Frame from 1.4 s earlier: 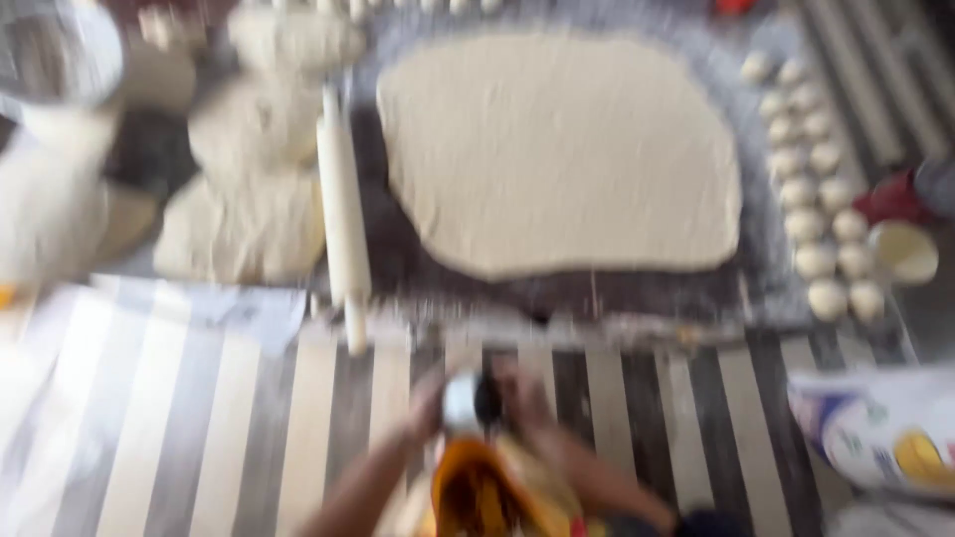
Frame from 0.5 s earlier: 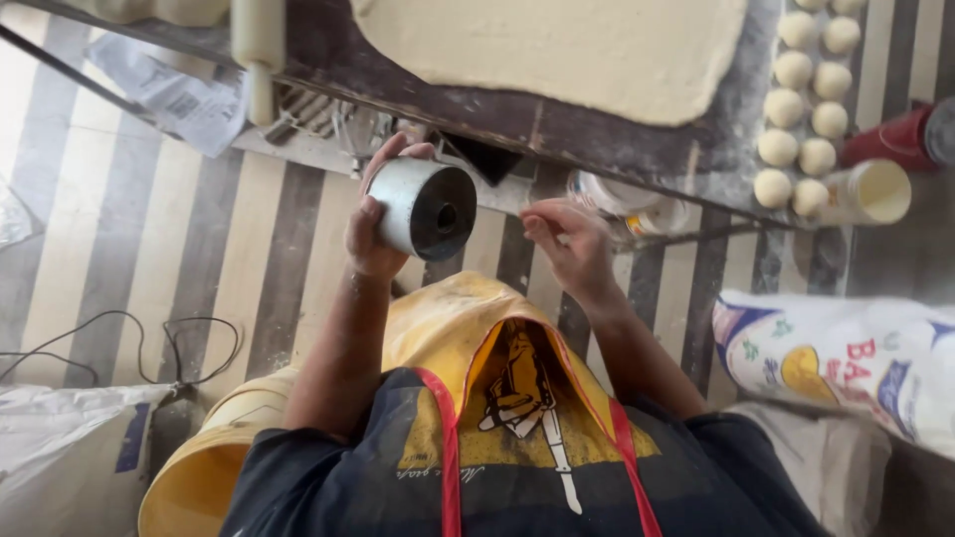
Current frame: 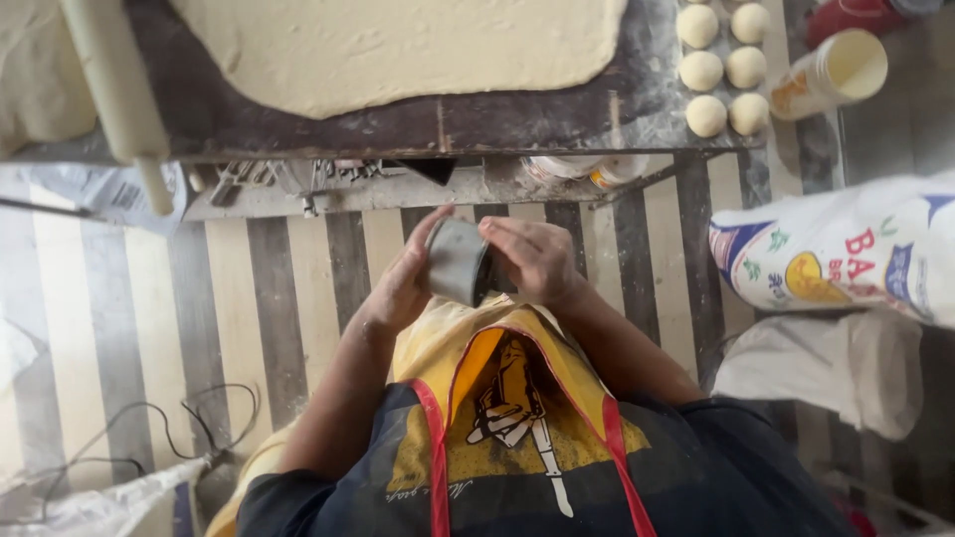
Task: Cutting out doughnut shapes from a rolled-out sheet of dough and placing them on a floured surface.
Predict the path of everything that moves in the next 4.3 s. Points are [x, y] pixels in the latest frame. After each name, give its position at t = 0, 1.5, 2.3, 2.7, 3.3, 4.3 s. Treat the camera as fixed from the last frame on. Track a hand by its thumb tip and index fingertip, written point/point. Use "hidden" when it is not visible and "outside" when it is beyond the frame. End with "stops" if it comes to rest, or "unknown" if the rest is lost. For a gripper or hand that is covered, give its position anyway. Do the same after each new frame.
round metal doughnut cutter: [460, 261] [506, 114] outside outside outside [522, 11]
left hand: [417, 255]/[444, 199] [515, 116]/[477, 83] outside outside outside [531, 32]/outside
right hand: [490, 231]/[488, 215] outside outside outside outside [562, 52]/[554, 40]

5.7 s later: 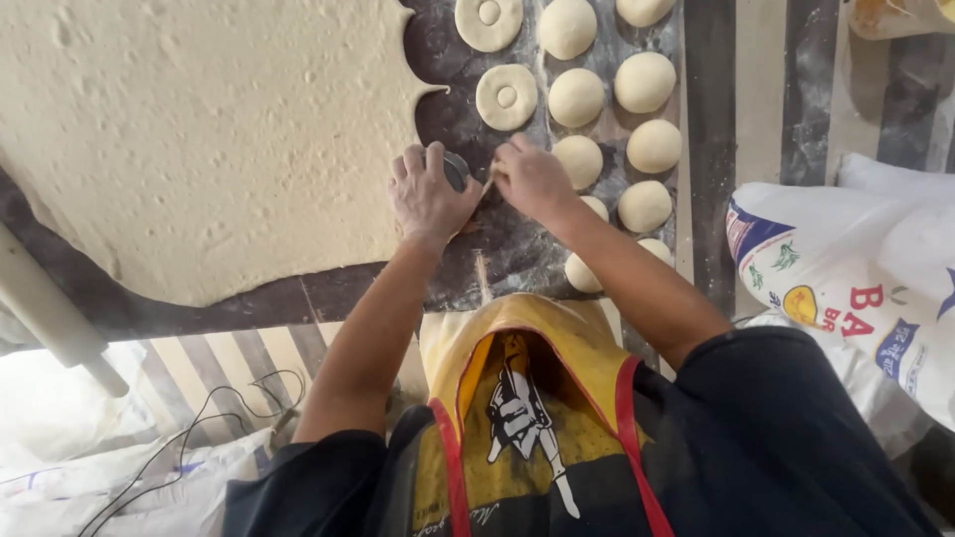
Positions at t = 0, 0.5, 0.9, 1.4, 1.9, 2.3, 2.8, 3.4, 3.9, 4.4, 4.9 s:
round metal doughnut cutter: [449, 172] [390, 200] [403, 209] [382, 171] [387, 255] outside outside outside outside outside outside
bunch of dough scraps: hidden hidden [433, 210] [512, 233] [498, 213] [478, 211] stops
left hand: [470, 187]/[438, 149] [405, 209]/[380, 171] [421, 245]/[408, 199] [394, 194]/[369, 146] [371, 238]/[380, 204] outside outside outside outside outside outside
right hand: [493, 177]/[494, 165] [482, 219]/[467, 194] [440, 230]/[433, 206] [507, 241]/[518, 227] [524, 185]/[529, 172] outside outside outside outside outside outside

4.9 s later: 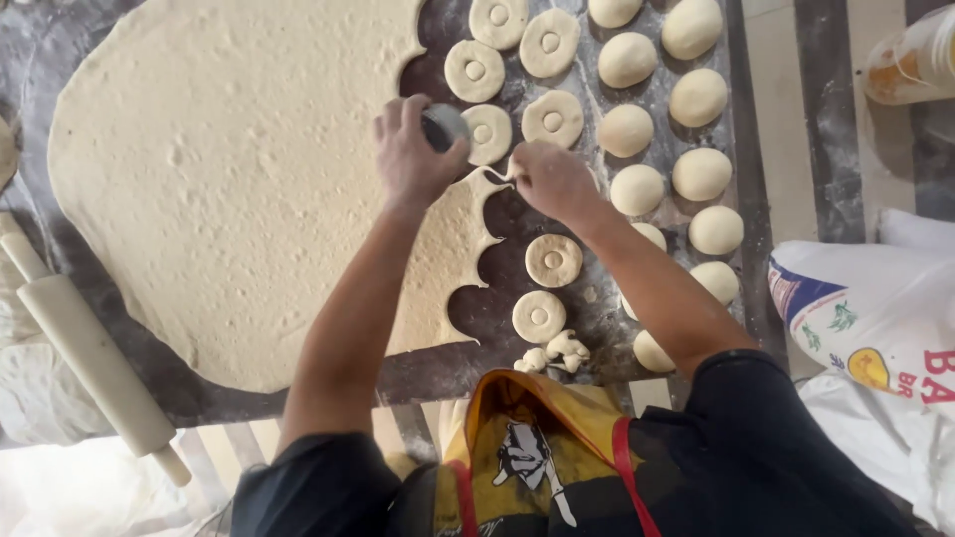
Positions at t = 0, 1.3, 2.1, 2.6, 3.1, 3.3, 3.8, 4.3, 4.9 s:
round metal doughnut cutter: [442, 128] [454, 284] [435, 335] [372, 350] [387, 351] [386, 359] [412, 376] [396, 381] [450, 428]
bunch of dough scraps: [555, 354] [555, 354] [555, 354] [555, 354] [555, 354] [555, 354] [555, 354] [582, 363] [607, 364]
left hand: [457, 141]/[422, 104] [467, 302]/[454, 261] [455, 352]/[439, 317] [394, 350]/[373, 323] [411, 356]/[391, 327] [398, 359]/[379, 329] [406, 354]/[395, 335] [393, 373]/[369, 358] [499, 456]/[477, 405]
right hand: [518, 168]/[518, 154] [481, 293]/[489, 277] [456, 336]/[460, 327] [467, 378]/[460, 360] [450, 389]/[444, 381] [462, 400]/[457, 392] [534, 440]/[532, 431] [552, 390]/[578, 366] [595, 379]/[600, 372]

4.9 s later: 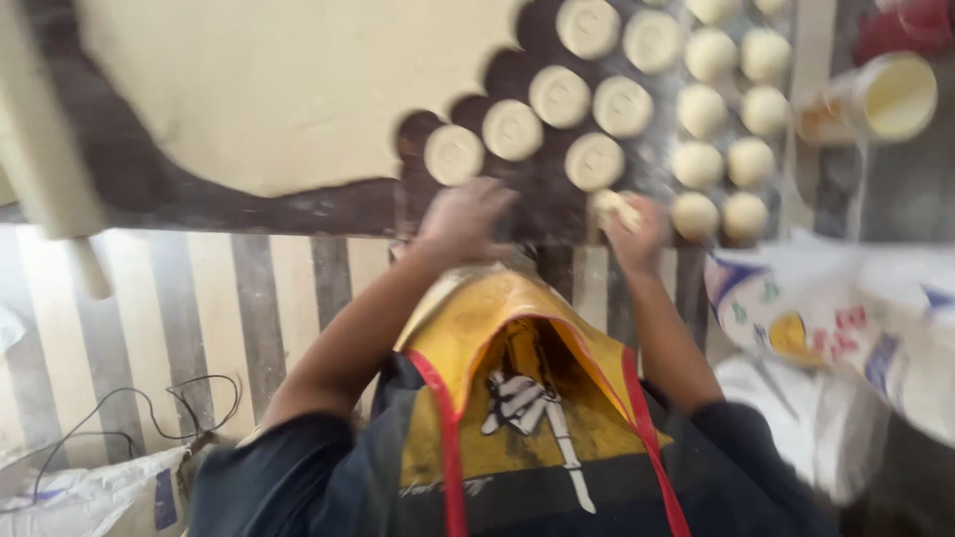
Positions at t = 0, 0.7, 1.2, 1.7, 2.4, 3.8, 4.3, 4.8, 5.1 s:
round metal doughnut cutter: [486, 198] [589, 257] [589, 257] [589, 257] [589, 257] outside outside outside outside
bunch of dough scraps: [615, 210] [501, 219] [232, 155] hidden hidden outside stops
left hand: [514, 250]/[512, 191] [517, 176]/[544, 186] [214, 124]/[236, 120] unknown
right hand: [603, 219]/[617, 207] [509, 227]/[504, 196] [542, 156]/[534, 126] [563, 161]/[557, 146] [556, 278]/[624, 241] [708, 46]/[699, 45] outside outside outside

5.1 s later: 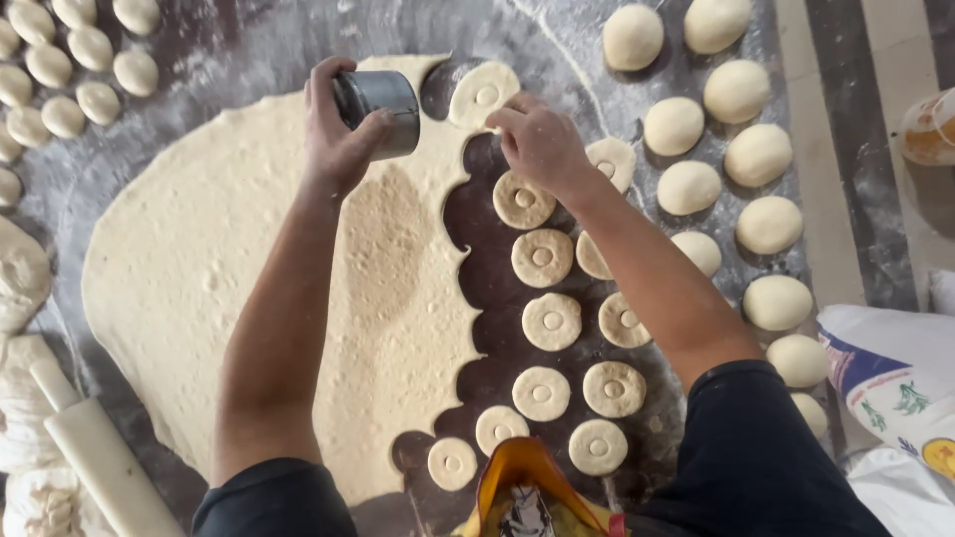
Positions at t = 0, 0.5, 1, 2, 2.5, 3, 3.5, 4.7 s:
round metal doughnut cutter: [378, 113] [425, 202] [488, 411] [472, 432] [464, 451] [452, 445] [420, 329] [385, 58]
raw doughnut ring: [485, 94] [485, 94] [465, 116] [545, 298] [529, 317] [489, 47] [497, 19] [497, 19]
left hand: [390, 127]/[355, 68] [432, 230]/[398, 171] [483, 444]/[457, 382] [466, 500]/[440, 442] [451, 513]/[417, 463] [440, 492]/[408, 442] [412, 361]/[378, 309] [400, 86]/[363, 44]
right hand: [500, 138]/[493, 129] [493, 147]/[488, 143] [473, 111]/[481, 80] [579, 287]/[562, 270] [530, 313]/[510, 296] [483, 56]/[479, 53] [502, 100]/[498, 89] [456, 109]/[463, 103]

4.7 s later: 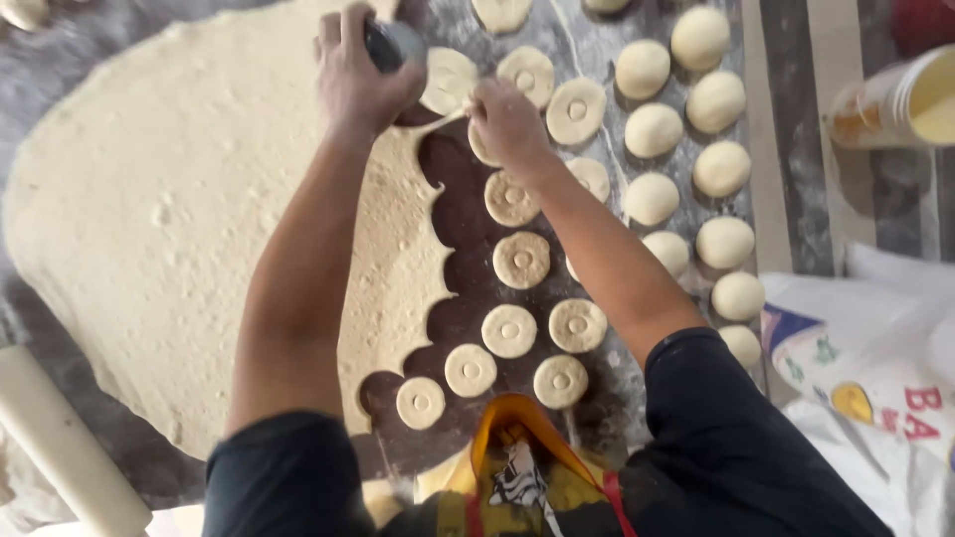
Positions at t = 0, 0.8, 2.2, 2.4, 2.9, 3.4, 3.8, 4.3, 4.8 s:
round metal doughnut cutter: [392, 48] [396, 132] [409, 170] [376, 233] [415, 308] [394, 316] [404, 370] [427, 363] [396, 407]
bunch of dough scraps: hidden hidden [532, 254] [508, 245] [438, 288] [466, 328] [437, 354] [515, 401] [424, 409]
left hand: [410, 82]/[374, 35] [414, 158]/[373, 111] [424, 164]/[376, 135] [390, 236]/[350, 203] [429, 324]/[400, 283] [406, 311]/[365, 288] [409, 365]/[385, 331] [430, 378]/[403, 339] [403, 434]/[393, 389]
right hand: [466, 110]/[473, 105] [468, 180]/[461, 170] [529, 260]/[528, 242] [509, 255]/[509, 233] [447, 321]/[424, 271] [472, 332]/[477, 315] [448, 363]/[429, 333] [497, 400]/[510, 395] [424, 421]/[424, 397]

